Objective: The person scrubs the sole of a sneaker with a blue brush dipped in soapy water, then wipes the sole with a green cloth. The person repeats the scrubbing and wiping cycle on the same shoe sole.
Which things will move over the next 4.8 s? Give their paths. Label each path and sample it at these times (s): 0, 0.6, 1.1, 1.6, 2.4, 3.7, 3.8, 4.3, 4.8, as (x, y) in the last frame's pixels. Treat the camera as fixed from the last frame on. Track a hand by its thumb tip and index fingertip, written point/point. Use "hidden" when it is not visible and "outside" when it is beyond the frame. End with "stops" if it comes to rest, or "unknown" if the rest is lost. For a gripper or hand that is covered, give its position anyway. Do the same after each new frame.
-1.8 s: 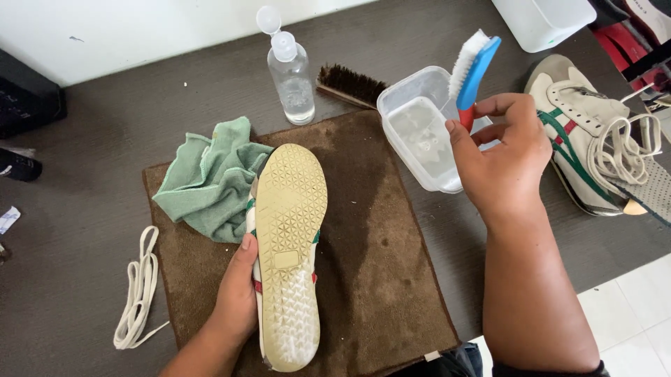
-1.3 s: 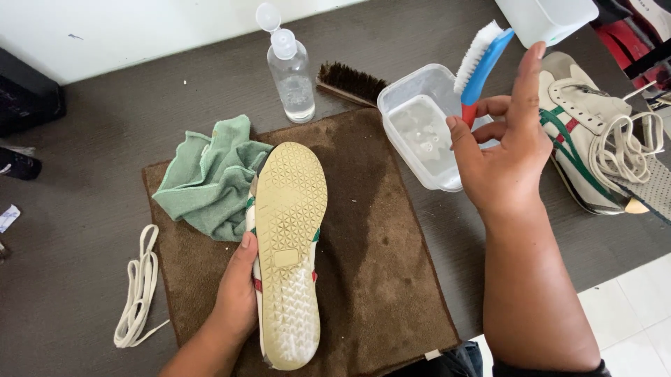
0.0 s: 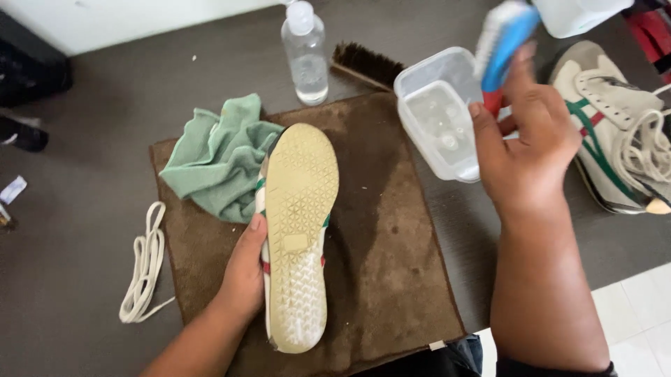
white sneaker with green stripes and tan sole: (297, 237) (295, 231) (305, 241) (307, 249) stops
blue and red scrub brush: (494, 86) (328, 247) (327, 258) (314, 309) (324, 276) (320, 281) (307, 345) (318, 278) (308, 340)
left hand: (259, 217)/(304, 213) (259, 212)/(296, 205) (284, 222)/(315, 202) (295, 229)/(319, 208) (298, 232)/(321, 212) (299, 233)/(321, 218) (300, 237)/(321, 215) (301, 233)/(321, 215) (304, 238)/(323, 218)
right hand: (477, 104)/(518, 55) (342, 245)/(316, 228) (306, 241)/(340, 237) (300, 296)/(320, 290) (313, 260)/(337, 249) (306, 273)/(332, 250) (287, 344)/(307, 317) (301, 268)/(336, 244) (300, 338)/(324, 306)

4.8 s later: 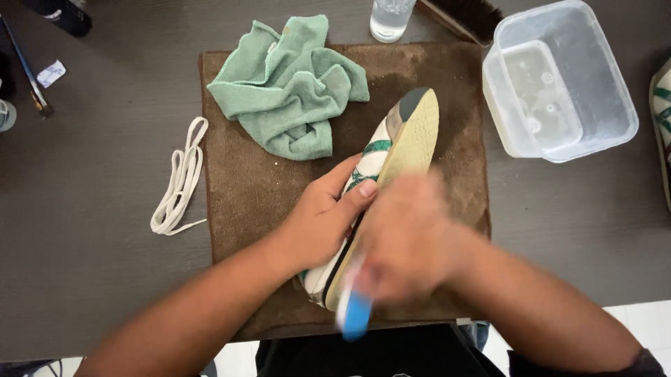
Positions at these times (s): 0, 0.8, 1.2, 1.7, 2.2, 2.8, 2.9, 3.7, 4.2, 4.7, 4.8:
white sneaker with green stripes and tan sole: (369, 199) (370, 196) (368, 195) (361, 185) (362, 186) (366, 190) stops
blue and red scrub brush: (363, 288) (359, 283) (357, 300) (374, 261) (383, 243) (396, 230) (406, 209) (402, 223) (387, 241) (419, 182) (381, 239)
left hand: (373, 182)/(389, 168) (369, 181)/(387, 163) (367, 180)/(384, 160) (346, 165)/(368, 146) (343, 168)/(367, 152) (345, 169)/(377, 154) stops
right hand: (359, 284)/(382, 258) (349, 269)/(386, 243) (330, 318)/(353, 293) (382, 238)/(389, 211) (399, 206)/(397, 206) (412, 194)/(413, 197) (430, 157)/(432, 170) (416, 181)/(414, 190) (383, 209)/(392, 212) (428, 137)/(442, 150) (378, 208)/(391, 213)

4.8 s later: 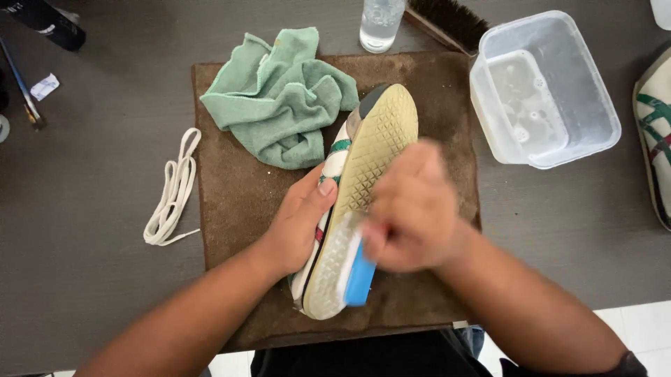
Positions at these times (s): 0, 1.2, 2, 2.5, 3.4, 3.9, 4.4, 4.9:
white sneaker with green stripes and tan sole: (353, 202) (359, 205) (358, 208) (359, 209) (357, 220) stops
blue and red scrub brush: (369, 249) (371, 252) (400, 202) (400, 215) (399, 215) (379, 258) (399, 205) (403, 187)
left hand: (332, 181)/(365, 165) (343, 188)/(371, 172) (347, 195)/(369, 169) (350, 192)/(372, 170) (355, 193)/(377, 170) (355, 191)/(372, 189) (360, 193)/(382, 184) (350, 189)/(375, 171)
right hand: (365, 219)/(379, 224) (362, 230)/(381, 224) (405, 175)/(418, 171) (387, 200)/(409, 198) (398, 194)/(421, 192) (367, 240)/(381, 229) (414, 165)/(415, 172) (398, 161)/(417, 164)

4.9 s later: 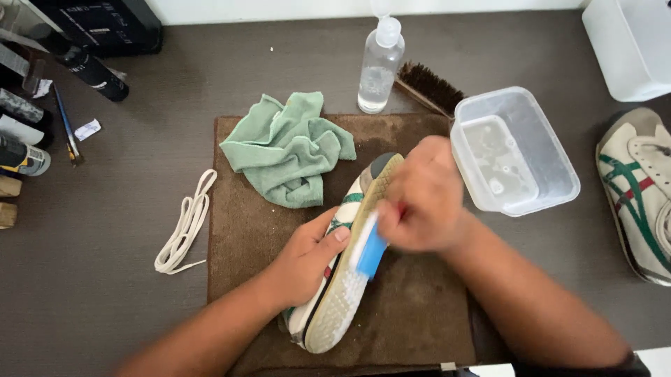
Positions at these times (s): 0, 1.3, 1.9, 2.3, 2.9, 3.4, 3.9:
white sneaker with green stripes and tan sole: (344, 253) (342, 251) (337, 242) (341, 239) (340, 236) (338, 234) (337, 231)
blue and red scrub brush: (385, 226) (357, 273) (336, 298) (330, 326) (334, 329) (352, 281) (358, 277)
left hand: (342, 226)/(365, 212) (339, 223)/(361, 209) (334, 220)/(355, 208) (334, 221)/(351, 219) (325, 219)/(346, 213) (318, 211)/(343, 208) (311, 207)/(342, 201)
right hand: (380, 204)/(397, 207) (360, 244)/(367, 247) (347, 271)/(348, 277) (313, 329)/(326, 316) (318, 340)/(333, 326) (361, 253)/(368, 259) (356, 253)/(363, 255)

